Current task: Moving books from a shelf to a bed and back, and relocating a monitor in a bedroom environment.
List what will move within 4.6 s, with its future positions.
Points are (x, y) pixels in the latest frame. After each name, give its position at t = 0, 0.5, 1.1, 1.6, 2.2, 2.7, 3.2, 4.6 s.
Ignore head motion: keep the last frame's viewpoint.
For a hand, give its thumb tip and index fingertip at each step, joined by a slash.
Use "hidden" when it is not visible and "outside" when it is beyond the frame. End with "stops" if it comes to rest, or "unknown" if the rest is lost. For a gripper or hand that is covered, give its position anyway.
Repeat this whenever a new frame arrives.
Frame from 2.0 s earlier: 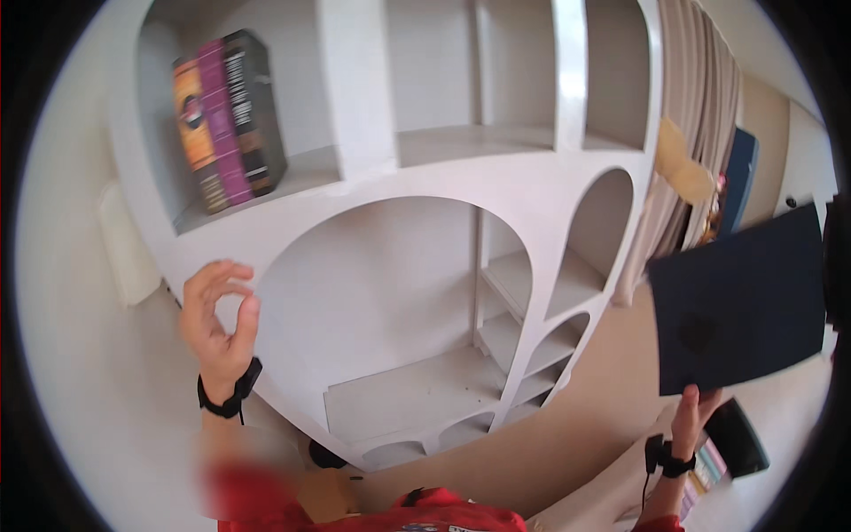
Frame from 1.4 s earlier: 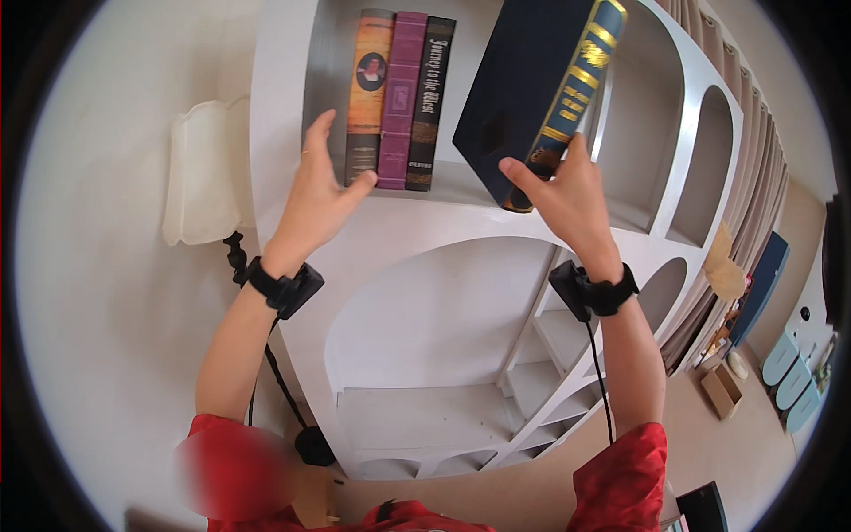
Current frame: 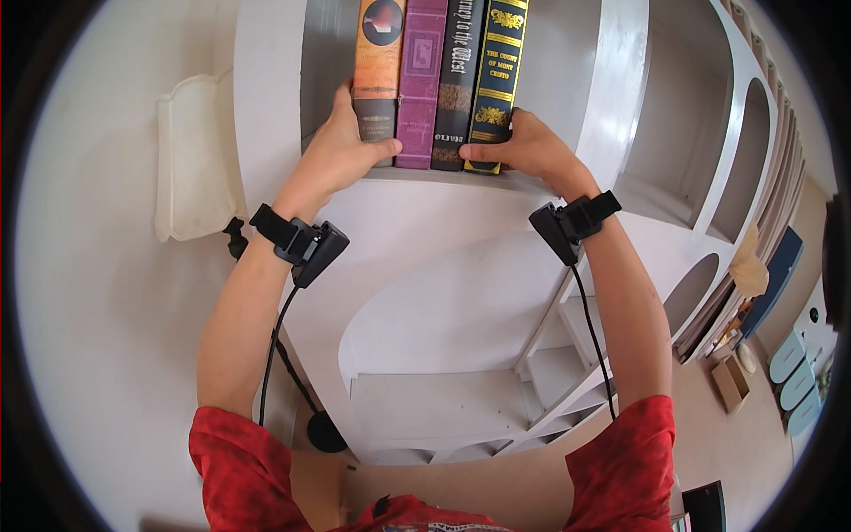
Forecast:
navy book with gold lettering: (500, 77) (498, 69) (498, 68) (482, 72) stops
white Shoe Dog book: hidden hidden hidden hidden outside outside outside (782, 360)
left hand: (396, 142)/(363, 87) (395, 146)/(355, 81) (397, 149)/(356, 77) (400, 384)/(392, 312) (390, 474)/(384, 469) (413, 462)/(403, 459) (452, 481)/(435, 474) (618, 438)/(630, 427)
right hand: (466, 155)/(484, 131) (464, 158)/(485, 137) (465, 155)/(486, 133) (530, 399)/(539, 336) outside outside outside (795, 421)/(797, 411)

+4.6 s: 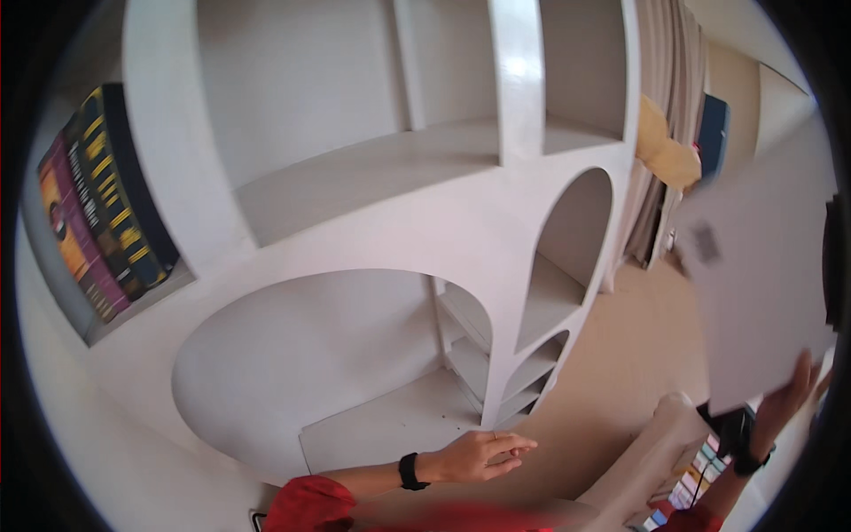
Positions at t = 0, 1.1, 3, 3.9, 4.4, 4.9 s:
white Shoe Dog book: (761, 273) (315, 95) (313, 106) stops
left hand: (511, 459)/(525, 443) (329, 186)/(310, 139) (401, 392)/(399, 351) (421, 497)/(423, 494) (427, 486)/(421, 486) (441, 491)/(436, 491)
right hand: (806, 356)/(807, 335) (330, 179)/(340, 152) (511, 371)/(508, 350) outside outside outside

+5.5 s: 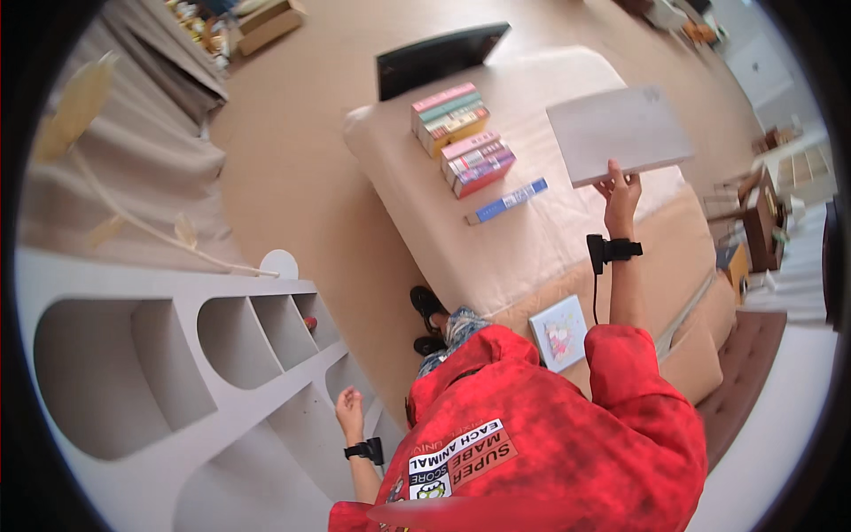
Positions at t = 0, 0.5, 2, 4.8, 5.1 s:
blue and white book: (508, 202) hidden hidden (513, 205) (538, 162)
left hand: (356, 394)/(352, 389) (263, 523)/(241, 520) unknown

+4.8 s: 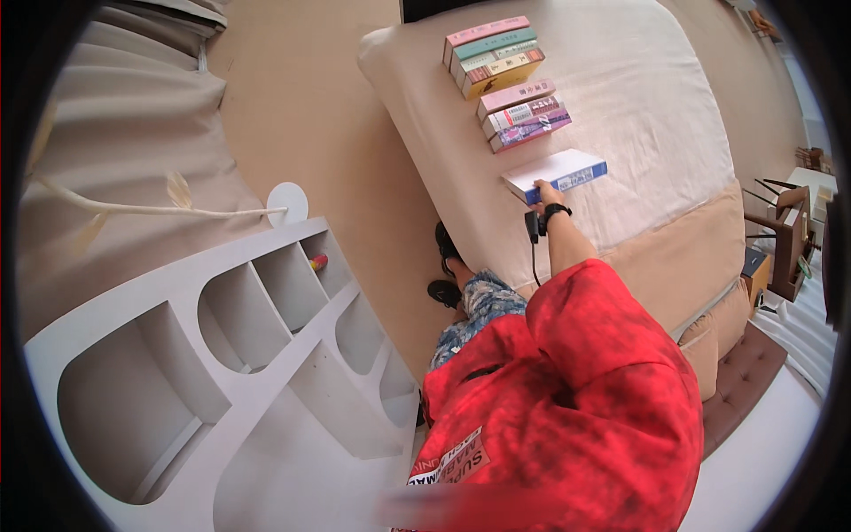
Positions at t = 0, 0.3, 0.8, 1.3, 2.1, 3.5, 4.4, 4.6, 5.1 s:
blue and white book: (556, 176) (603, 147) hidden hidden hidden hidden hidden hidden hidden
right hand: (534, 180)/(540, 187) (576, 158)/(576, 157) unknown

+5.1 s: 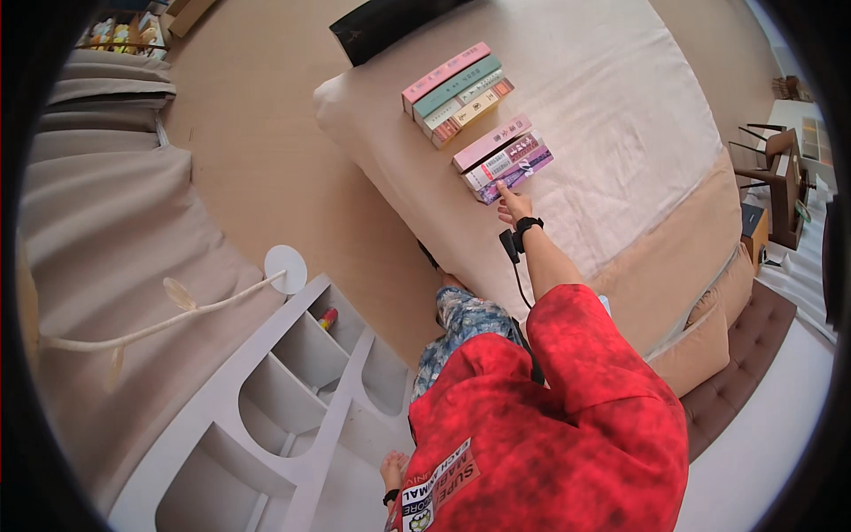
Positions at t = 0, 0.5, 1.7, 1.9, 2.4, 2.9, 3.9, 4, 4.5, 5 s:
red book with purple spine: (516, 174) (514, 178) (575, 185) (306, 180) hidden hidden hidden hidden hidden hidden
left hand: (396, 454)/(396, 450) (382, 443)/(384, 439) (362, 406)/(357, 399) (322, 404)/(311, 394) outside outside outside (279, 531)/(265, 531) (345, 421)/(341, 417) (328, 417)/(329, 415)
right hand: (498, 182)/(502, 198) (505, 184)/(516, 196) (571, 221)/(582, 197) (414, 264)/(454, 175) unknown

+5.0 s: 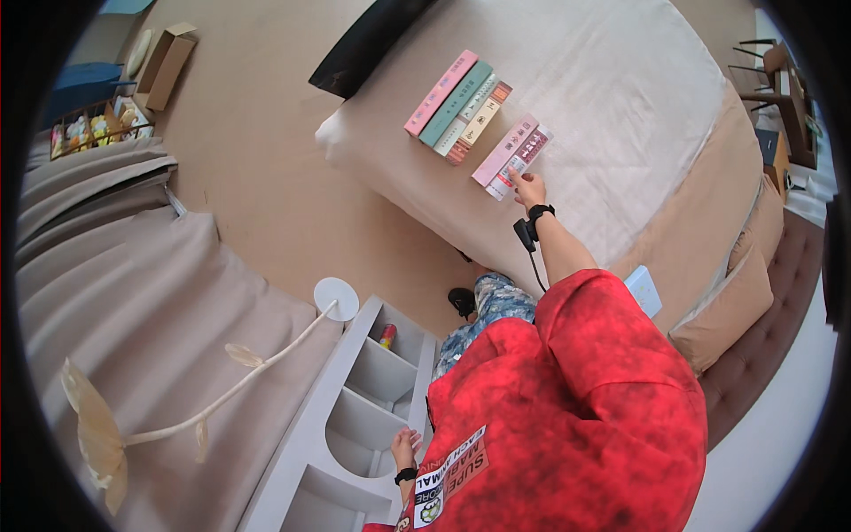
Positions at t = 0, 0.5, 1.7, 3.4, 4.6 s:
white book with maroon label: (520, 162) (527, 173) hidden outside hidden
left hand: (407, 430)/(408, 427) (392, 423)/(392, 420) outside outside (469, 411)/(470, 408)
right hand: (510, 166)/(520, 178) (514, 180)/(529, 183) outside outside (499, 216)/(505, 219)

